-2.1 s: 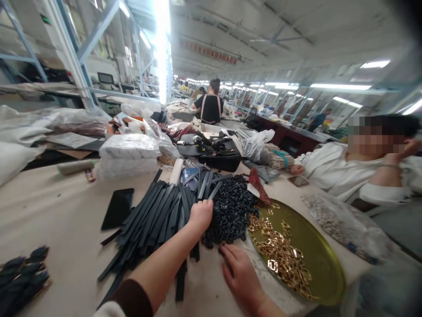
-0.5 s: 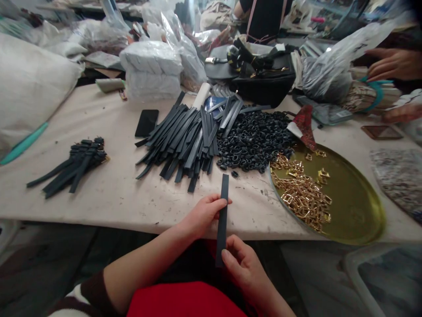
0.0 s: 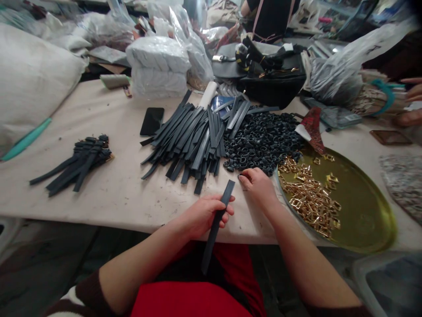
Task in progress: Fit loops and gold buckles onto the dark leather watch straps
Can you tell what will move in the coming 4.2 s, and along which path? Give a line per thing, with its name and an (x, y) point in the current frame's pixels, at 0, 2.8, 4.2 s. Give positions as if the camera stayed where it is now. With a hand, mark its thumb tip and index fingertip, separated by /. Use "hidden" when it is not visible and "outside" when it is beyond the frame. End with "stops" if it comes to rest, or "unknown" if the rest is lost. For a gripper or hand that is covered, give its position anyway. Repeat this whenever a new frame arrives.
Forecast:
dark leather strap: (217, 226) (247, 230) (263, 219)
small black keeper loop: (240, 177) (243, 242) hidden
left hand: (227, 209)/(235, 200) (236, 244)/(237, 216) (260, 226)/(258, 235)
right hand: (242, 177)/(241, 177) (251, 246)/(242, 232) (296, 202)/(280, 199)

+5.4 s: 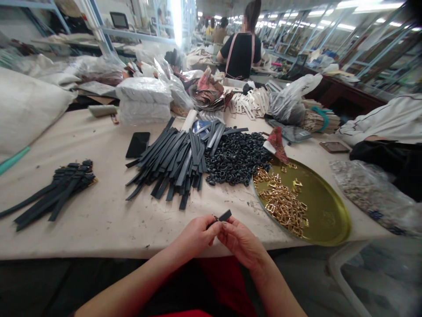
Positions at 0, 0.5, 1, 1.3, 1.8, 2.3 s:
dark leather strap: (220, 219) (222, 225) (225, 230) (225, 232) (222, 231) (233, 242)
gold buckle: (216, 218) (217, 224) (219, 233) (216, 235) (217, 230) (225, 238)
left hand: (220, 224)/(215, 237) (220, 230)/(215, 244) (221, 239)/(217, 245) (220, 240)/(216, 246) (223, 233)/(217, 242) (228, 244)/(219, 252)
right hand: (222, 223)/(220, 218) (222, 230)/(223, 228) (225, 233)/(226, 231) (226, 232)/(227, 233) (225, 230)/(226, 231) (231, 242)/(232, 245)

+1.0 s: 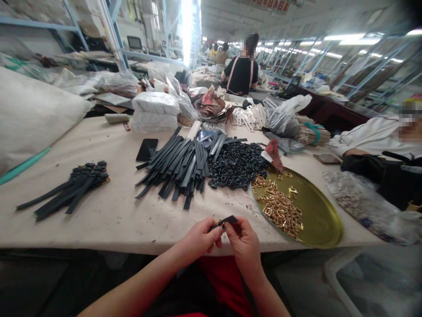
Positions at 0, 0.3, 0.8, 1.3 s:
dark leather strap: (226, 222) (226, 223) (224, 222) (233, 231)
right hand: (226, 223)/(227, 223) (227, 222)/(228, 224) (227, 221)/(227, 224) (232, 231)/(232, 234)

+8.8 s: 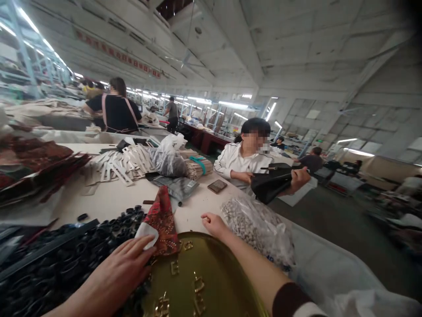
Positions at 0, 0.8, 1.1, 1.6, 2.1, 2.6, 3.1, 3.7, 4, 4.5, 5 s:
left hand: (154, 258)/(164, 247) (191, 208)/(189, 209) unknown

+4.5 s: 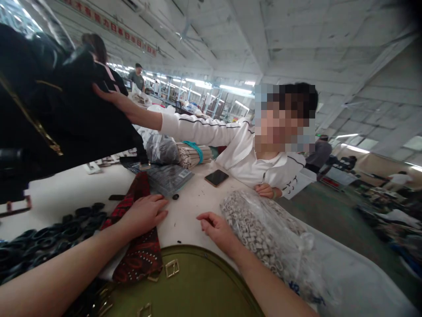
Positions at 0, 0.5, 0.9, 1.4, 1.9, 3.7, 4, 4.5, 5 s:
black leather handbag: (56, 110) (56, 110) (56, 110) (24, 154) (18, 155) (44, 178) stops
left hand: (165, 214)/(168, 208) (160, 204)/(161, 192) (125, 181)/(107, 169) (100, 175)/(71, 158) (106, 169)/(90, 150) (56, 127)/(51, 130) (66, 124)/(53, 128) (24, 132)/(25, 137) (39, 126)/(37, 127)

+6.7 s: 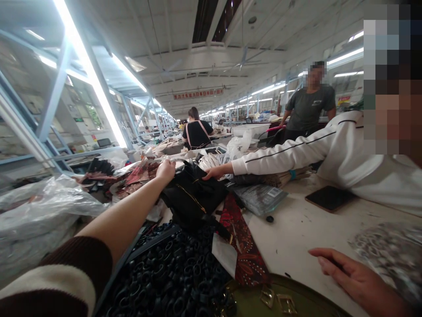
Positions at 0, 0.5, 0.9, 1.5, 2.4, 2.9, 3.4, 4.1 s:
black leather handbag: (191, 195) (194, 197) (197, 200) (201, 202) (199, 199) (197, 200) stops

